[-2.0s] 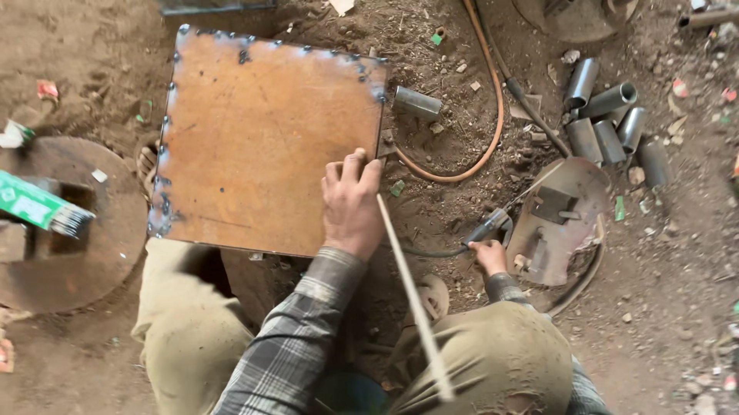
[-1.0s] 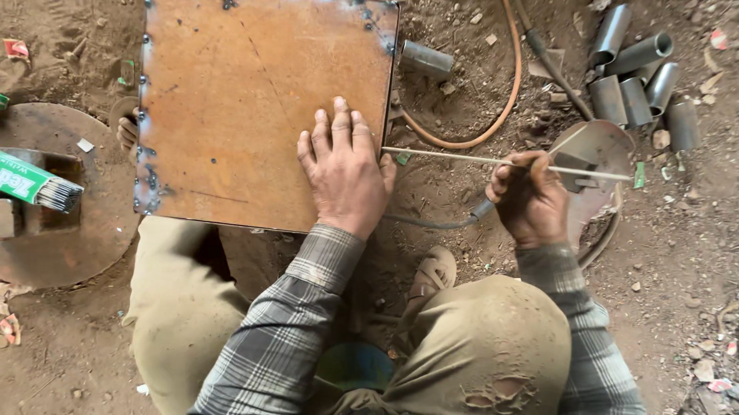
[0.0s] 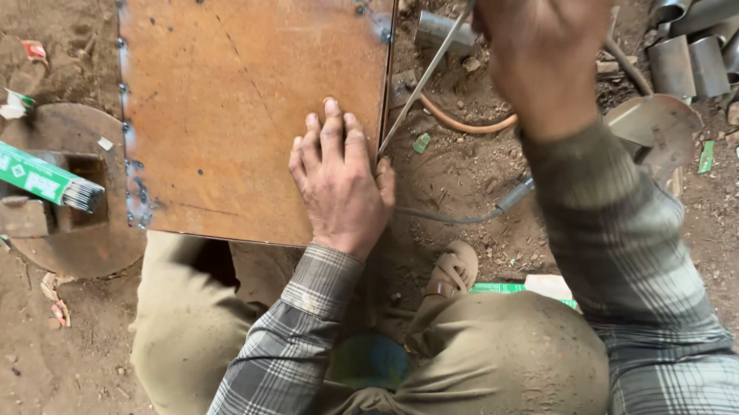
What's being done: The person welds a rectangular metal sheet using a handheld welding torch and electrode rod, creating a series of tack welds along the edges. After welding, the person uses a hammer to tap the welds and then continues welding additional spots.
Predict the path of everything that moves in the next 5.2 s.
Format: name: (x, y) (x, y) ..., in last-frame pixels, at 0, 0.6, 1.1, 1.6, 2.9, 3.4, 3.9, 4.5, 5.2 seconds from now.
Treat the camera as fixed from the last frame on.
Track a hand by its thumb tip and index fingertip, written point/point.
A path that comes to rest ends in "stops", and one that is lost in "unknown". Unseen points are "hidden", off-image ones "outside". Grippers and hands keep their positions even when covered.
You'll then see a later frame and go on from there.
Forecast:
long gray welding rod: (445, 48) (502, 85) (584, 107) (497, 141) (409, 101) stops
metal hammer: hidden hidden hidden hidden hidden hidden hidden (479, 122) (446, 97)
left hand: (381, 163)/(346, 115) (354, 172)/(315, 125) (422, 169)/(430, 121) (427, 158)/(433, 151) (370, 181)/(360, 137) (322, 201)/(316, 162) (321, 201)/(315, 162) (148, 130)/(148, 139) (152, 127)/(165, 127)
right hand: outside/(503, 17) (549, 46)/(529, 70) (584, 104)/(567, 118) (574, 131)/(554, 149) (452, 177)/(454, 171) (385, 254)/(389, 244) (380, 257)/(384, 231) (464, 134)/(473, 142) (425, 121)/(436, 109)

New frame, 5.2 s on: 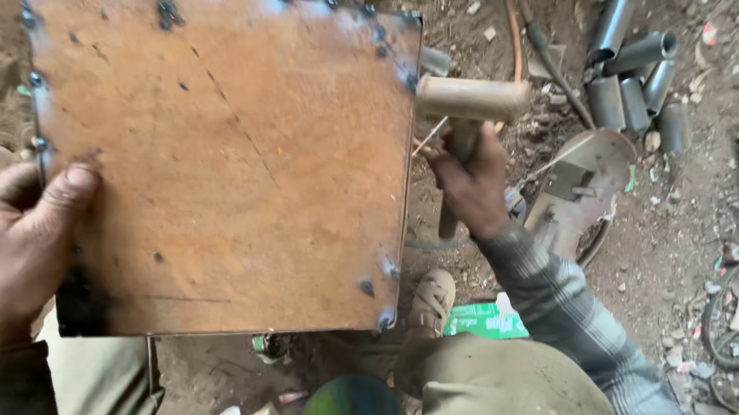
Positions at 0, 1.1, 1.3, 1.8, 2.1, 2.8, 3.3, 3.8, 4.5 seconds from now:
welding electrode holder: (514, 203) (514, 203) (514, 203) (514, 203) (514, 203) (500, 215) outside outside outside
metal hammer: (465, 133) (468, 190) (465, 194) (441, 235) (428, 255) hidden hidden hidden hidden
thin welding electrode: (554, 161) (554, 161) (554, 161) (554, 161) (554, 161) hidden hidden (651, 237) (539, 340)
left hand: (84, 168)/(100, 163) (100, 171)/(102, 142) (230, 207)/(163, 140) (409, 232)/(357, 162) (406, 234)/(360, 169) (401, 214)/(373, 160) (417, 225)/(413, 173) (416, 240)/(412, 240) (399, 183)/(392, 183)
right hand: (440, 156)/(453, 144) (434, 207)/(439, 206) (445, 213)/(450, 195) (402, 272)/(406, 263) (444, 246)/(447, 242) (485, 206)/(485, 210) outside outside outside

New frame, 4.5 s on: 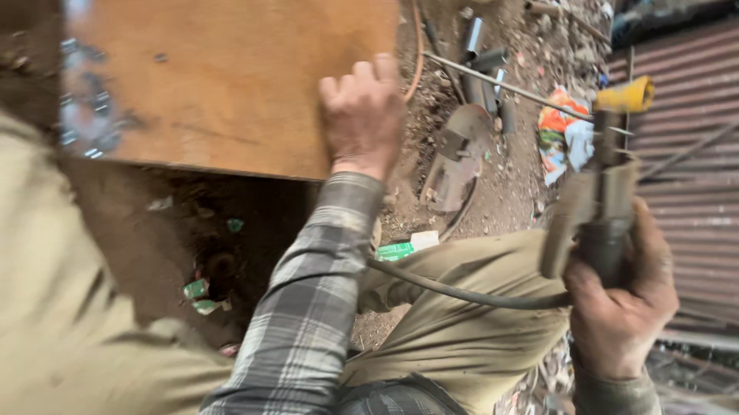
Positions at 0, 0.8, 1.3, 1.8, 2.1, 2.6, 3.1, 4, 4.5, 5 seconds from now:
welding electrode holder: (603, 219) (528, 186) (518, 148) (526, 132) (536, 123) (541, 110) (527, 130) (502, 123) (562, 92) (580, 82)
thin welding electrode: (520, 92) (500, 85) (497, 40) (520, 30) hidden hidden hidden hidden hidden outside
left hand: (384, 69)/(379, 69) (388, 93)/(378, 79) (386, 90)/(381, 110) (383, 87)/(381, 115) (386, 90)/(384, 110) (381, 95)/(380, 121) (377, 90)/(373, 110) (347, 84)/(344, 98) (378, 89)/(369, 99) (384, 87)/(376, 97)
right hand: (578, 257)/(639, 208) (520, 247)/(572, 190) (504, 215)/(557, 150) (499, 198)/(561, 131) (512, 191)/(568, 124) (513, 186)/(571, 117) (495, 191)/(558, 121) (493, 181)/(560, 128) (533, 151)/(597, 74) (524, 143)/(585, 70)

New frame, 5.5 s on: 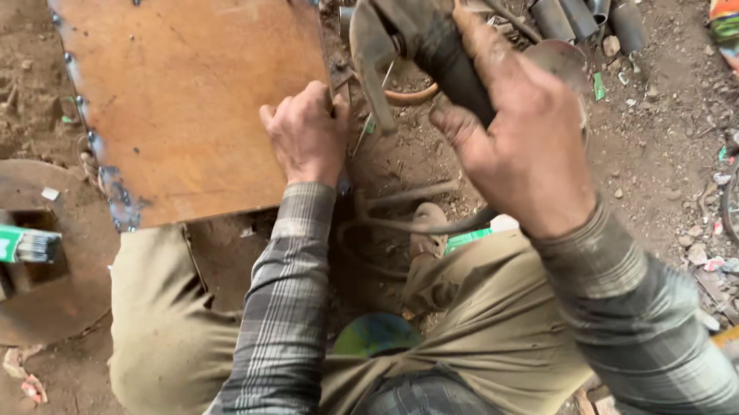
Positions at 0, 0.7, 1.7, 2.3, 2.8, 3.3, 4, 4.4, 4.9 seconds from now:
welding electrode holder: (421, 40) outside (591, 137) (539, 166) (523, 168) (482, 169) (511, 177) (519, 178) (518, 177)
thin welding electrode: hidden hidden (459, 31) (427, 75) (408, 79) (374, 78) (408, 71) (406, 74) (418, 69)
left hand: (339, 96)/(325, 108) (339, 99)/(326, 109) (348, 98)/(336, 99) (342, 88)/(345, 95) (343, 88)/(344, 94) (346, 88)/(346, 96) (357, 87)/(345, 96) (358, 91)/(326, 81) (351, 90)/(317, 58)
right hand: (438, 111)/(468, 17) (460, 82)/outside (563, 198)/(588, 162) (525, 212)/(557, 140) (517, 215)/(548, 142) (494, 215)/(506, 135) (501, 220)/(537, 147) (509, 224)/(540, 151) (510, 224)/(541, 150)

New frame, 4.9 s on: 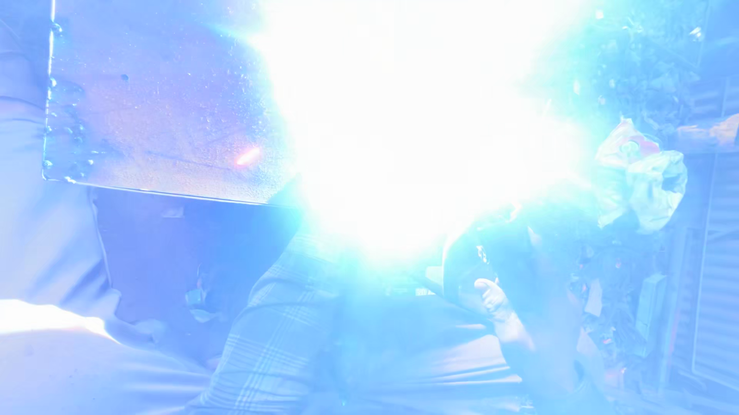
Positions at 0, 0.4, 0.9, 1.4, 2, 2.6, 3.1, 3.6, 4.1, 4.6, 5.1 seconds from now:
welding electrode holder: (506, 248) (529, 247) (579, 252) (604, 257) (661, 257) outside outside (705, 189) (559, 150) (512, 149) (512, 149)
metal hammer: (383, 221) (383, 221) (383, 221) (383, 221) (383, 221) (383, 221) (383, 221) (383, 221) (383, 221) (383, 221) (464, 205)
thin welding electrode: (452, 121) (464, 122) (479, 122) (505, 123) (537, 125) (569, 114) (577, 131) (604, 72) (517, 94) (497, 105) (497, 105)
left hand: (377, 112)/(370, 70) (386, 103)/(381, 57) (408, 105)/(407, 54) (425, 104)/(426, 50) (450, 111)/(457, 62) (483, 108)/(494, 39) (494, 106)/(499, 42) (461, 118)/(460, 53) (451, 114)/(450, 64) (401, 153)/(402, 110) (380, 164)/(372, 138)
right hand: (488, 287)/(530, 231) (497, 289)/(519, 243) (529, 290)/(575, 237) (539, 290)/(570, 242) (575, 293)/(613, 245) (615, 300)/(668, 238) (615, 303)/(667, 245) (616, 257)/(637, 233) (525, 158)/(527, 155) (430, 225)/(435, 217) (399, 216)/(394, 205)

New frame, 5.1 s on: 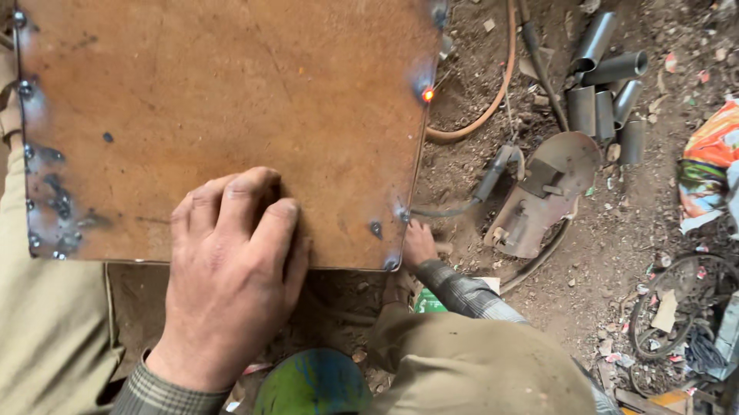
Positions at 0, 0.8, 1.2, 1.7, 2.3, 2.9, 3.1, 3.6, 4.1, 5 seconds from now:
welding electrode holder: (498, 173) (498, 173) (498, 173) (498, 173) (498, 173) (498, 173) (498, 173) (498, 173) (500, 179) (541, 177)
metal hammer: (436, 248) (551, 92) (548, 14) outside outside outside outside (471, 146) (410, 263) (410, 263)
left hand: (303, 233)/(291, 207) (304, 197)/(286, 181) (298, 196)/(284, 179) (298, 196)/(291, 178) (298, 194)/(292, 178) (297, 194)/(294, 178) (297, 195)/(294, 178) (297, 193)/(292, 179) (282, 203)/(279, 188) (301, 191)/(297, 178)
right hand: (391, 233)/(388, 221) (470, 148)/(468, 139) (466, 81)/(460, 79) (494, 36)/(474, 46) outside outside outside (453, 173)/(453, 170) (476, 194)/(496, 198) (521, 182)/(505, 177)

